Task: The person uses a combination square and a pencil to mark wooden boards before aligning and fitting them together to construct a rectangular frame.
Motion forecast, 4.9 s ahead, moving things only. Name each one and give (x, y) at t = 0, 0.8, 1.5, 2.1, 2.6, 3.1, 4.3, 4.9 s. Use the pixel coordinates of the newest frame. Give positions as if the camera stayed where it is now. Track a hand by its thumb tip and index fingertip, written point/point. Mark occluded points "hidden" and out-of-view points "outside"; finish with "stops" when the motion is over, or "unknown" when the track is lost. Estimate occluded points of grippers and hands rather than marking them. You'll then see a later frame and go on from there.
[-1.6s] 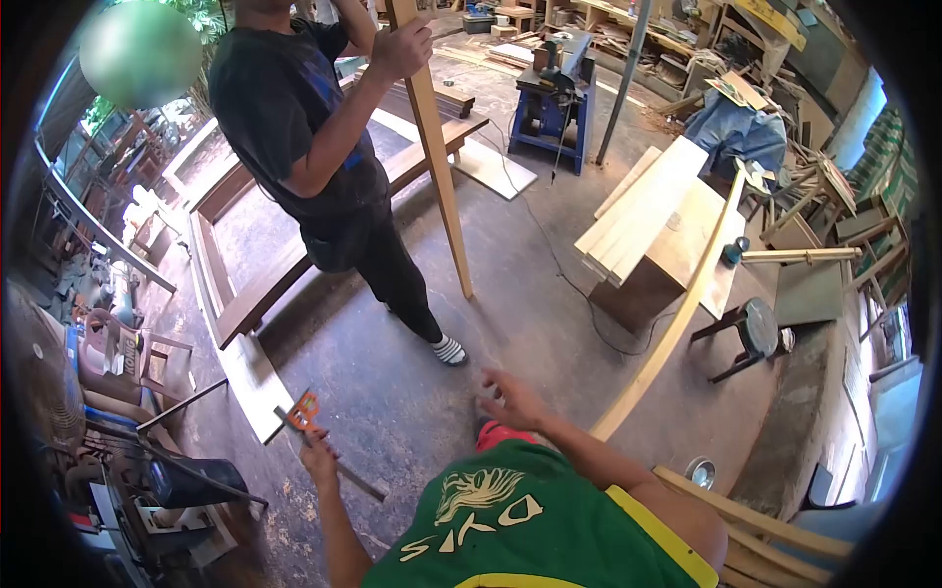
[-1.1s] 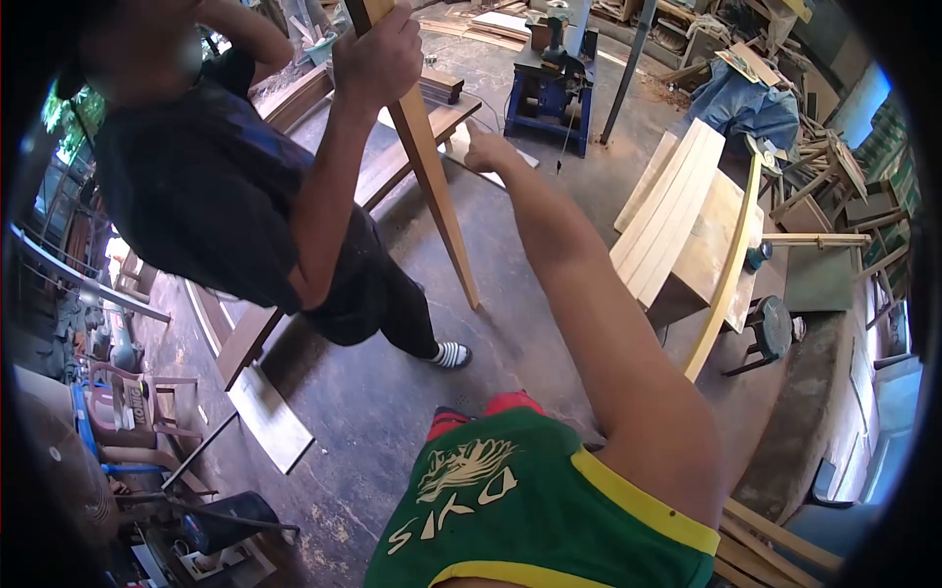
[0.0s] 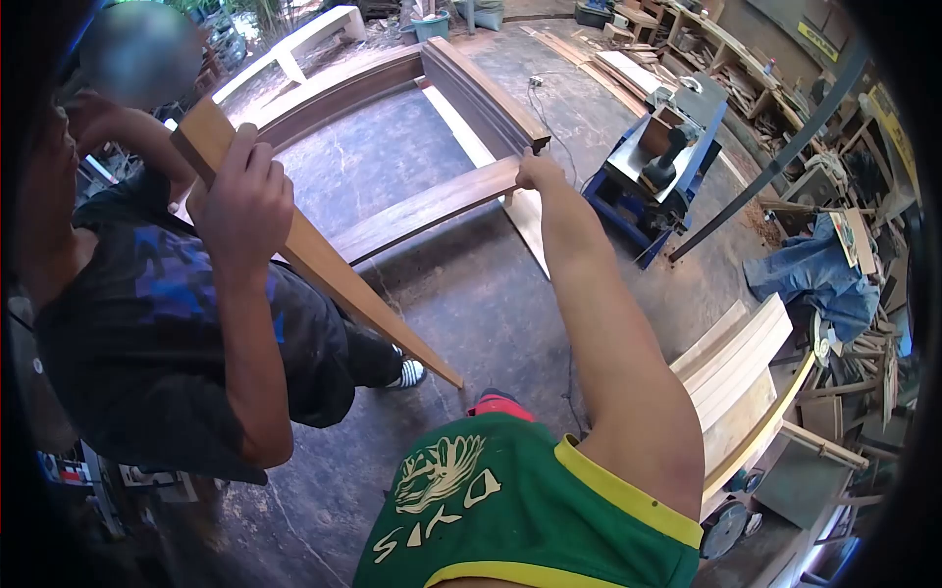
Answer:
combination square with orange head: hidden hidden (313, 428) (224, 368) (200, 298) (176, 237) (171, 222) (161, 217)
left hand: (228, 158)/(257, 136) (288, 195)/(334, 208) (305, 431)/(327, 449) (220, 375)/(239, 398) (193, 302)/(206, 312) (166, 238)/(180, 242) (165, 229)/(171, 231) (162, 228)/(167, 229)
right hand: (525, 176)/(531, 151) (505, 415)/(511, 403) (395, 388)/(387, 370) (226, 371)/(224, 352) (202, 298)/(203, 287) (178, 230)/(188, 222) (172, 225)/(179, 210) (157, 212)/(163, 207)

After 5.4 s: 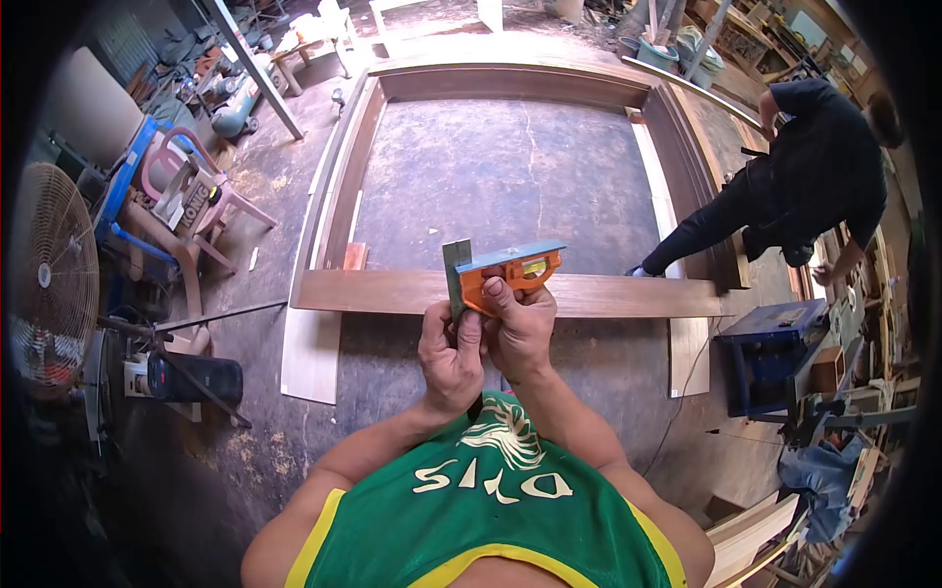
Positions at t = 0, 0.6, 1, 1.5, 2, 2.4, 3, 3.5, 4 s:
combination square with orange head: (473, 285) (498, 294) (513, 290) (560, 311) (604, 330) (603, 317) (579, 311) (584, 325) (430, 261)
left hand: (474, 315)/(473, 308) (495, 324)/(492, 314) (513, 319)/(503, 311) (546, 338)/(546, 329) (587, 351)/(583, 347) (584, 340)/(586, 328) (561, 315)/(556, 315) (584, 307)/(584, 295) (456, 271)/(447, 270)
right hand: (496, 278)/(489, 270) (519, 293)/(514, 274) (535, 284)/(537, 273) (567, 323)/(563, 297) (619, 343)/(628, 299) (624, 324)/(622, 311) (605, 328)/(627, 293) (593, 301)/(581, 308) (468, 236)/(456, 245)

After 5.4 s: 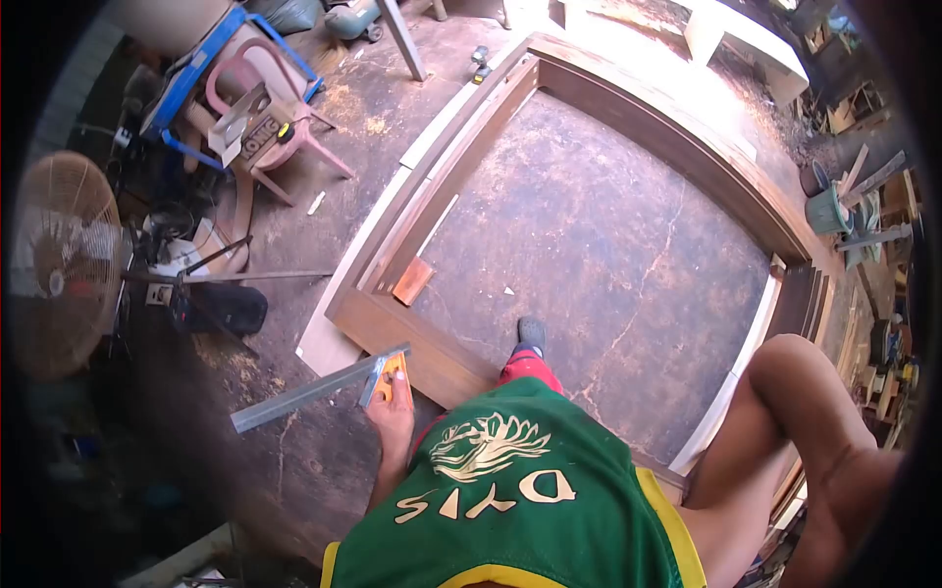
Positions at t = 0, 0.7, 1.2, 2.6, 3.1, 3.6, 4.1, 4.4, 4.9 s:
combination square with orange head: (368, 375) (402, 337) (453, 202) (882, 288) (897, 318) hidden hidden (905, 351) (869, 246)
left hand: (397, 376)/(395, 375) (425, 332)/(428, 329) (483, 202)/(482, 199) (882, 276)/(876, 307) (899, 300)/(884, 305) unknown

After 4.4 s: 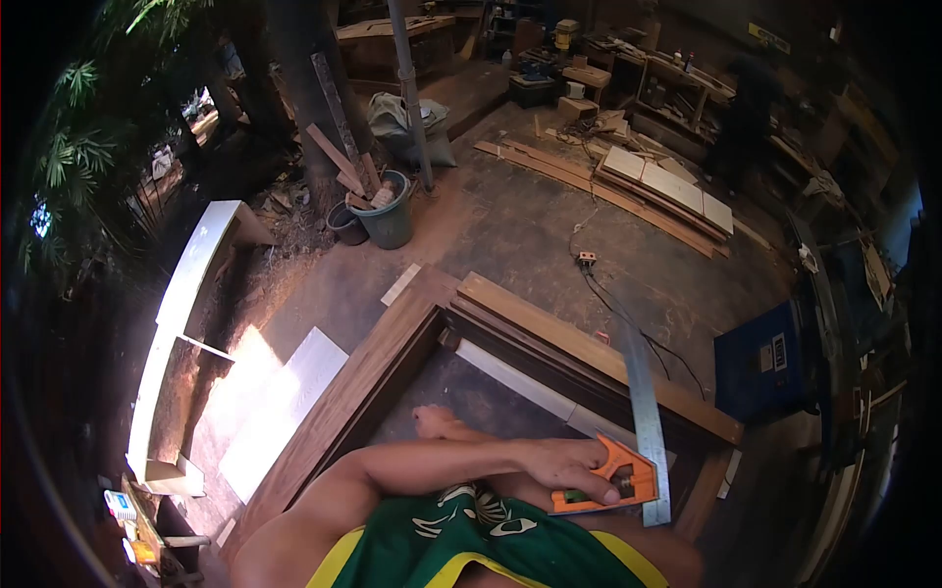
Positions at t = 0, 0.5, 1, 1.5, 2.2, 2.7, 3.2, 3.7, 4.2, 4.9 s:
combination square with orange head: (636, 459) (390, 381) (348, 438) (356, 377) (311, 254) (323, 259) (427, 127) (446, 120) (451, 56) (440, 39)
left hand: (614, 502)/(611, 496) (410, 386)/(418, 379) (368, 432)/(365, 427) (374, 373)/(376, 373) (327, 251)/(329, 252) (338, 256)/(341, 260) (439, 127)/(439, 132) (454, 119)/(454, 127) (458, 56)/(458, 58) (448, 39)/(448, 41)
right hand: (419, 427)/(417, 417) (565, 424)/(568, 424) (465, 347)/(464, 341) (585, 436)/(590, 440) (504, 325)/(508, 328) (477, 252)/(483, 257) (518, 163)/(518, 166) (503, 150)/(505, 155) (517, 110)/(517, 113) (501, 73)/(502, 75)

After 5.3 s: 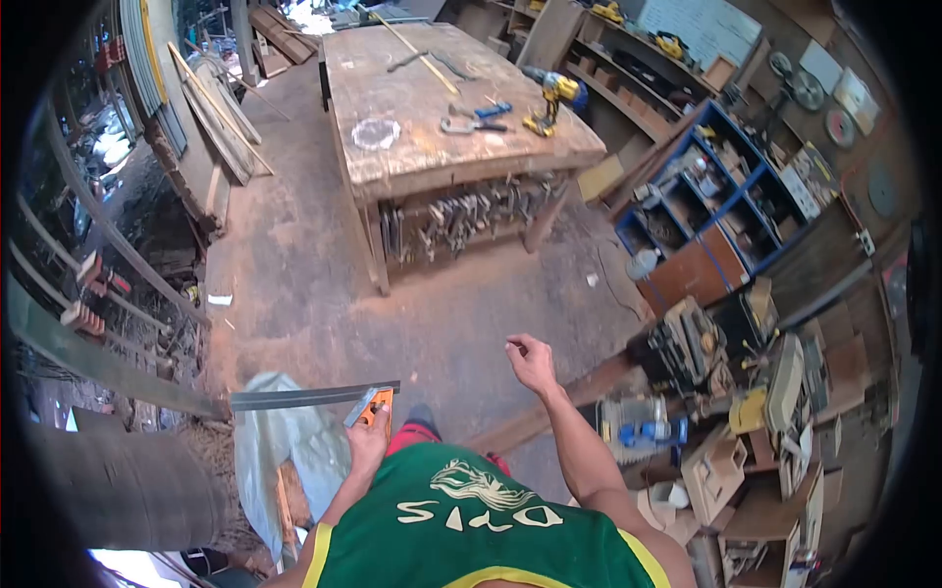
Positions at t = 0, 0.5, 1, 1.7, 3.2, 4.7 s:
combination square with orange head: (358, 400) (364, 279) (423, 256) (522, 390) hidden hidden
pale wooden pencil: (490, 100) (490, 100) (481, 88) (386, 272) outside hidden
left hand: (385, 406)/(386, 414) (383, 273)/(383, 284) (430, 246)/(435, 254) (507, 370)/(508, 378) unknown
right hand: (511, 346)/(512, 339) (479, 100)/(478, 100) (483, 94)/(485, 94) (400, 258)/(394, 271) outside unknown

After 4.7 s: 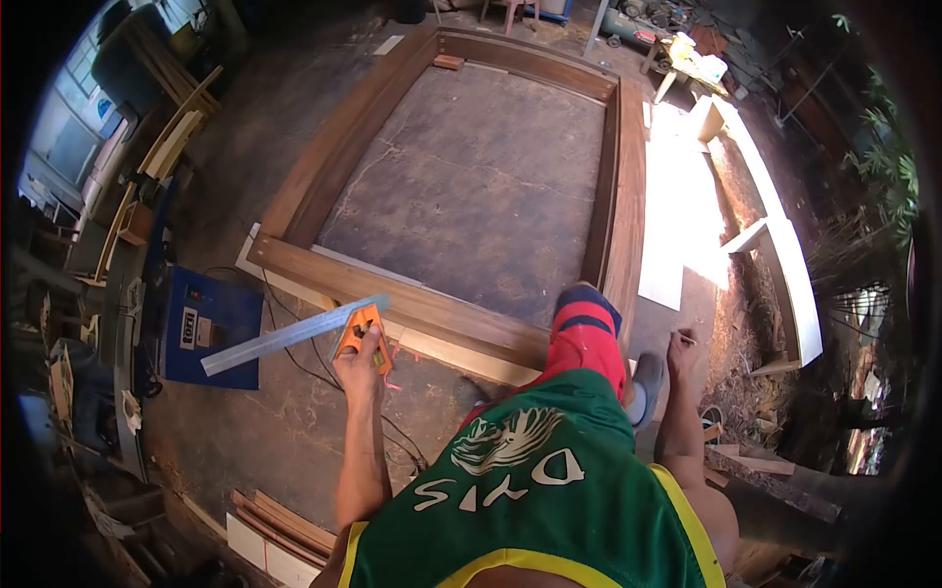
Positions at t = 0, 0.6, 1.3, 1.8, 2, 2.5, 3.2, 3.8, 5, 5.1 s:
combination square with orange head: (344, 323) (419, 133) (474, 59) (518, 13) (547, 4) (590, 25) (614, 74) stops
pale wooden pencil: (686, 338) (527, 165) (562, 129) (582, 101) (602, 94) (604, 79) (591, 95) (604, 94) stops
left hand: (375, 327)/(371, 318) (437, 131)/(431, 131) (490, 66)/(485, 66) (526, 18)/(523, 19) (552, 9)/(551, 10) (591, 29)/(590, 29) (609, 79)/(606, 77) stops
right hand: (677, 333)/(677, 334) (525, 169)/(527, 171) (560, 129)/(559, 131) (579, 98)/(577, 106) (598, 89)/(595, 98) (605, 77)/(604, 79) (593, 93)/(593, 93) (605, 94)/(606, 94) stops

